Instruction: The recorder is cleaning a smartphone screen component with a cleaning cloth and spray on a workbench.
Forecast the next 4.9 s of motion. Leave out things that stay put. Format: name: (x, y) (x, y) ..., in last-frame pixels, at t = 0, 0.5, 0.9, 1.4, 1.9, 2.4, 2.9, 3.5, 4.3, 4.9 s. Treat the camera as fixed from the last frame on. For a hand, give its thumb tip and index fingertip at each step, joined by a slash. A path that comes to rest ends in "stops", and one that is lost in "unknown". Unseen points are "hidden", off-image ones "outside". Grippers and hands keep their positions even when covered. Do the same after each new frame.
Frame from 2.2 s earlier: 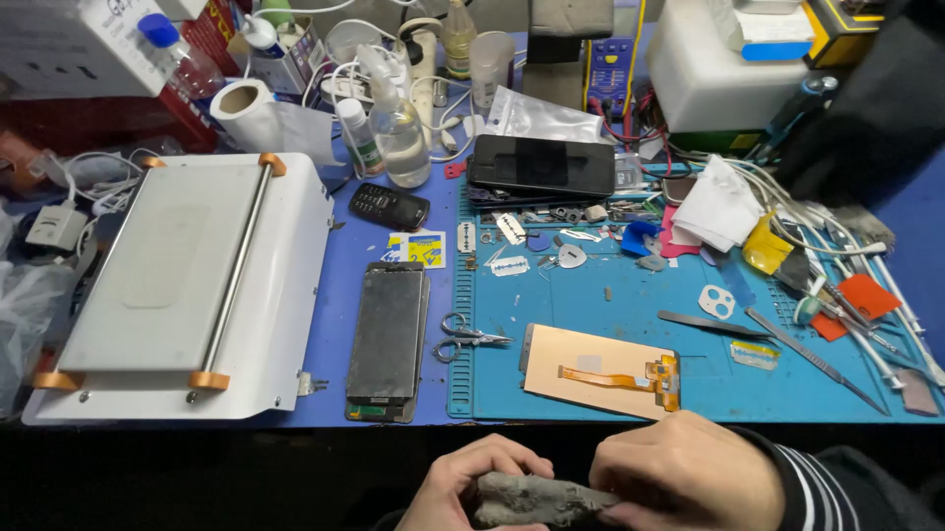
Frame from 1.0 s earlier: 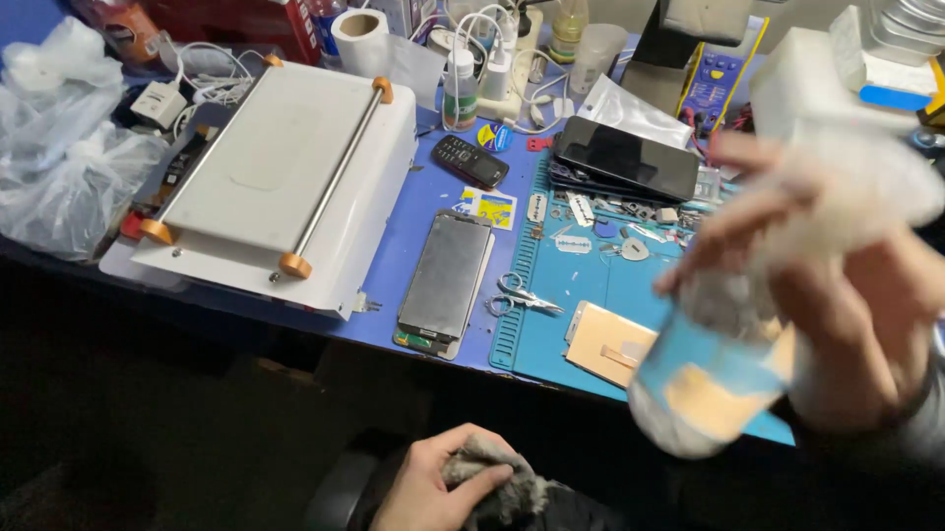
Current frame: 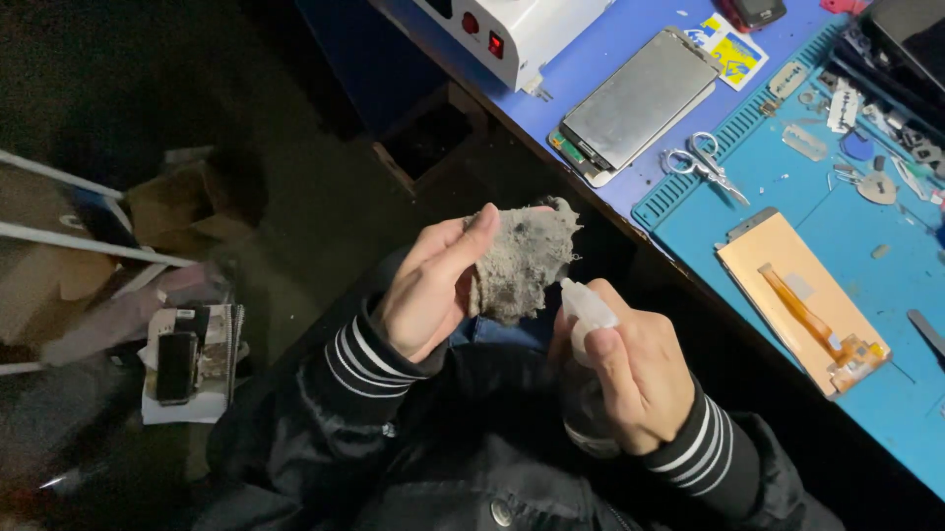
gray cleaning cloth: (524, 261) (526, 252) (553, 279) (517, 263) (654, 334) (857, 439) (888, 475) outside outside outside
clear spray bottle: (589, 376) (603, 377) outside outside outside stops
copper-backed phone screen with flex cable: (802, 302) (802, 302) (802, 302) (802, 302) (802, 302) (802, 302) (802, 302) (802, 302) (786, 354) (827, 356)
left hand: (494, 211)/(550, 210) (501, 214)/(559, 211) (539, 236)/(587, 260) (503, 214)/(549, 237) unknown
right hand: (600, 329)/(555, 356) (634, 322)/(565, 346) outside outside (871, 114)/outside (839, 438)/(907, 357) (944, 490)/(923, 452) outside outside (916, 400)/(922, 371)

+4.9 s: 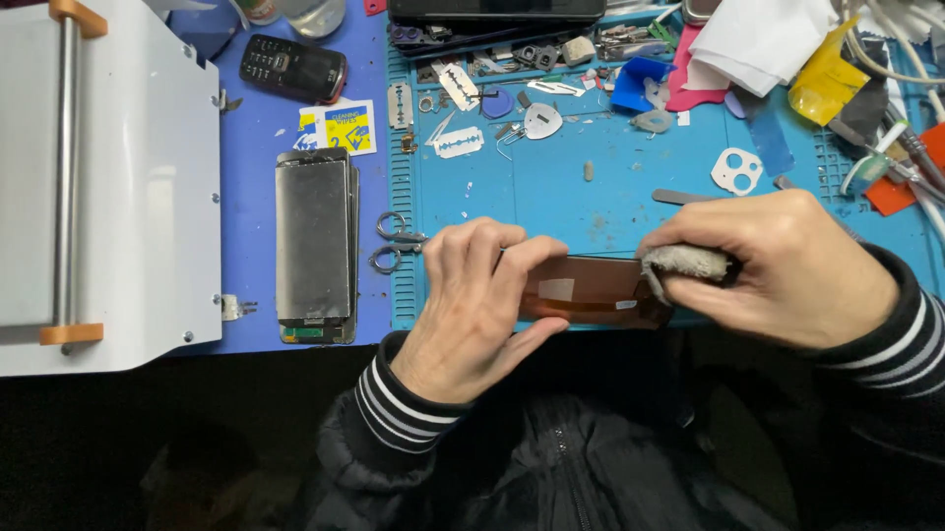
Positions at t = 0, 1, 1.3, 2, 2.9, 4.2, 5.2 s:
gray cleaning cloth: (685, 265) (656, 259) (649, 265) (658, 223) (664, 232) (655, 209) (696, 190)
copper-backed phone screen with flex cable: (583, 291) (553, 212) (557, 211) (557, 214) (555, 213) (561, 214) (594, 237)
left hand: (569, 315)/(552, 244) (559, 207)/(512, 155) (565, 211)/(513, 161) (591, 197)/(553, 146) (596, 198)/(555, 139) (592, 210)/(550, 164) (621, 235)/(596, 174)
right hand: (659, 279)/(641, 251) (649, 247)/(623, 240) (621, 249)/(620, 256) (624, 221)/(616, 219) (632, 227)/(626, 219) (646, 197)/(629, 188) (696, 177)/(675, 160)

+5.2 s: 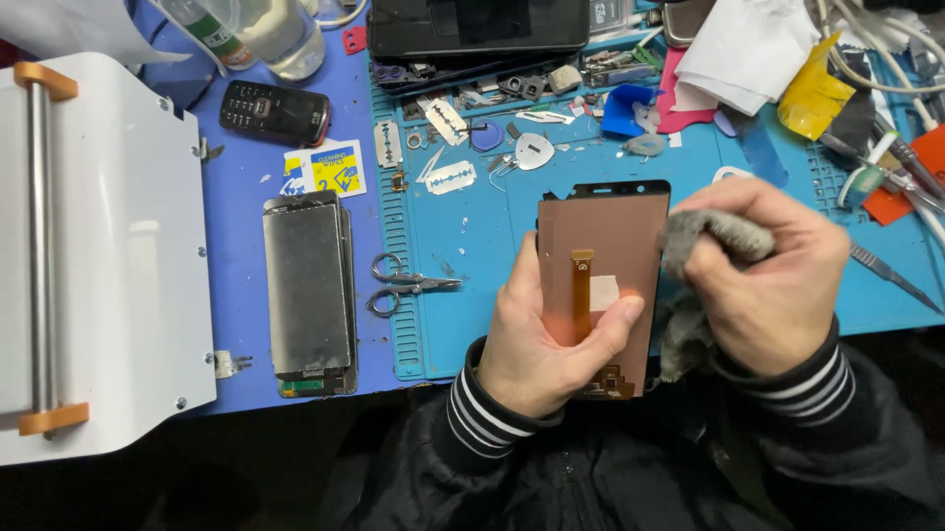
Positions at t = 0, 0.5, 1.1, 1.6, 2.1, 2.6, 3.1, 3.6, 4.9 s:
gray cleaning cloth: (706, 248) (725, 227) (728, 245) (783, 261) (812, 246) (814, 250) (668, 315) (659, 307) (654, 294)
copper-backed phone screen with flex cable: (600, 288) (613, 297) (619, 297) (641, 318) (640, 308) (673, 232) (510, 279) (491, 280) (482, 286)
left hand: (636, 307)/(603, 240) (641, 313)/(611, 248) (645, 316)/(615, 245) (642, 324)/(618, 220) (630, 292)/(602, 184) (427, 298)/(595, 277) (597, 273)/(592, 258) (579, 266)/(560, 232) (583, 266)/(563, 242)
right hand: (704, 233)/(681, 217) (714, 224)/(695, 208) (718, 238)/(699, 225) (757, 234)/(752, 234) (781, 188)/(758, 186) (820, 192)/(800, 198) (642, 300)/(633, 294) (639, 291)/(658, 300) (636, 278)/(660, 283)

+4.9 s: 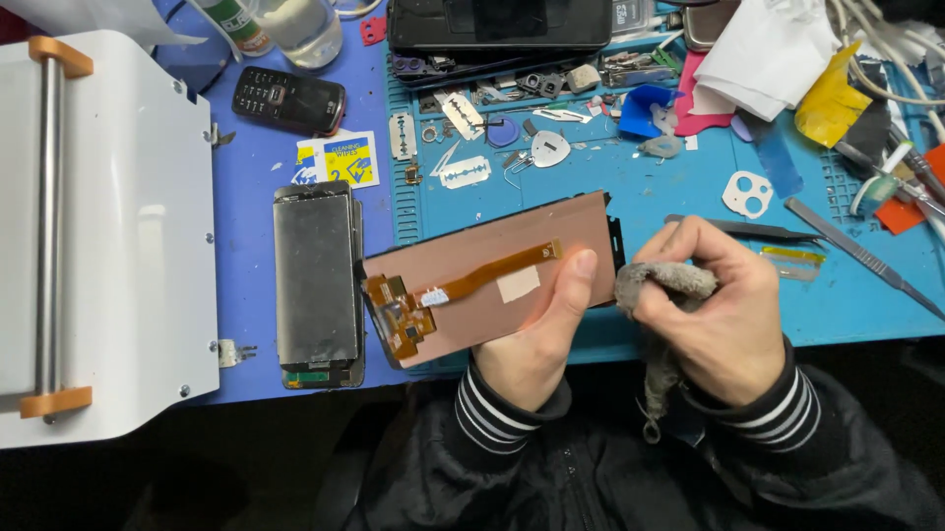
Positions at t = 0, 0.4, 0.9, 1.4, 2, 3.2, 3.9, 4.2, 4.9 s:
gray cleaning cloth: (660, 292) (656, 271) (653, 267) (662, 271) (641, 292) (675, 254) (706, 250) (753, 239) (697, 260)
copper-backed phone screen with flex cable: (490, 279) (490, 288) (493, 289) (494, 282) (467, 274) (503, 290) (531, 286) (519, 285) (538, 297)
left hand: (592, 261)/(572, 237) (594, 269)/(568, 239) (588, 266)/(564, 241) (598, 265)/(574, 238) (569, 256)/(526, 227) (605, 275)/(587, 246) (624, 300)/(611, 259) (617, 304)/(604, 268) (638, 293)/(618, 240)
right hand: (642, 276)/(667, 281) (638, 265)/(668, 264) (633, 265)/(663, 260) (642, 266)/(672, 266) (609, 289)/(644, 287) (666, 238)/(685, 241) (692, 244)/(672, 241) (752, 196)/(726, 189) (674, 244)/(697, 233)

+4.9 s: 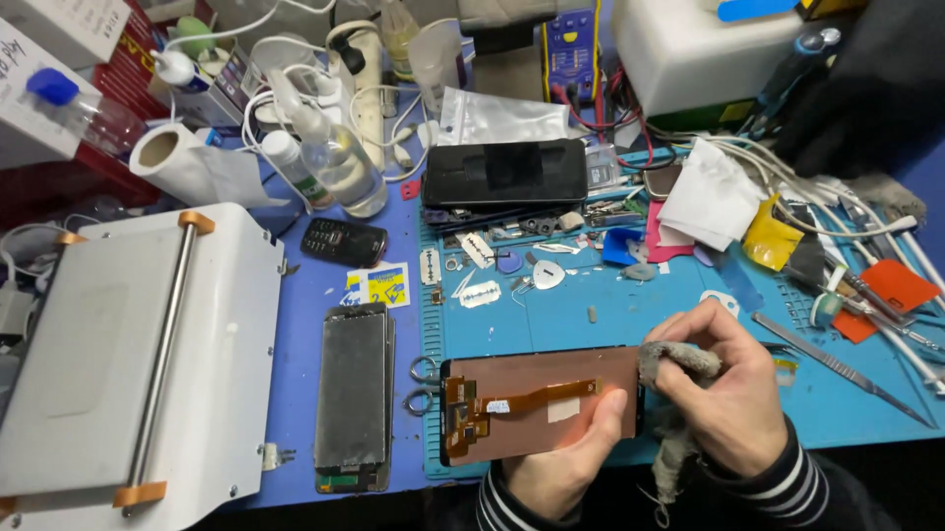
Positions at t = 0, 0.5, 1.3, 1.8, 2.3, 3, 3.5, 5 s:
gray cleaning cloth: (672, 372) (669, 376) (664, 377) (666, 375) (661, 370) (654, 382) (661, 373) (650, 393)
copper-backed phone screen with flex cable: (540, 404) (545, 402) (538, 395) (541, 404) (542, 406) (529, 408) (518, 394) (532, 356)
left hand: (622, 400)/(603, 356) (627, 395)/(611, 364) (619, 386)/(602, 358) (627, 393)/(603, 361) (625, 393)/(602, 362) (609, 392)/(613, 344) (595, 384)/(584, 338) (543, 354)/(537, 329)
right hand: (652, 359)/(668, 349) (654, 362)/(676, 365) (650, 354)/(676, 361) (652, 352)/(679, 364) (647, 347)/(676, 359) (641, 362)/(656, 360) (655, 348)/(680, 357) (633, 375)/(622, 377)

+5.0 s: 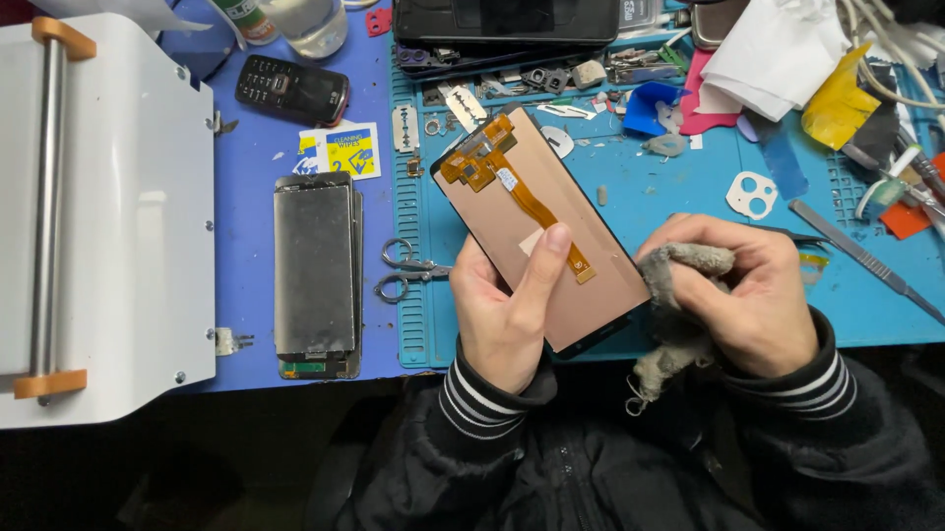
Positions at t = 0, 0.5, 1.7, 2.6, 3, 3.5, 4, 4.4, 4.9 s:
gray cleaning cloth: (676, 283) (683, 287) (678, 276) (681, 266) (667, 276) (696, 244) (678, 246) (683, 249) (734, 204)
copper-backed phone screen with flex cable: (542, 233) (558, 229) (551, 233) (573, 250) (529, 218) (594, 254) (573, 229) (588, 243) (631, 270)
left hand: (558, 231)/(551, 199) (588, 240)/(585, 236) (595, 244)/(574, 214) (607, 266)/(592, 249) (579, 238)/(559, 208) (630, 285)/(618, 258) (620, 258)/(607, 235) (634, 267)/(623, 244) (663, 297)/(656, 253)
right hand: (659, 261)/(644, 264) (655, 288)/(646, 289) (647, 272)/(643, 263) (648, 266)/(640, 260) (643, 273)/(637, 269) (678, 236)/(667, 233) (661, 238)/(649, 242) (663, 243)/(655, 245) (704, 207)/(693, 199)

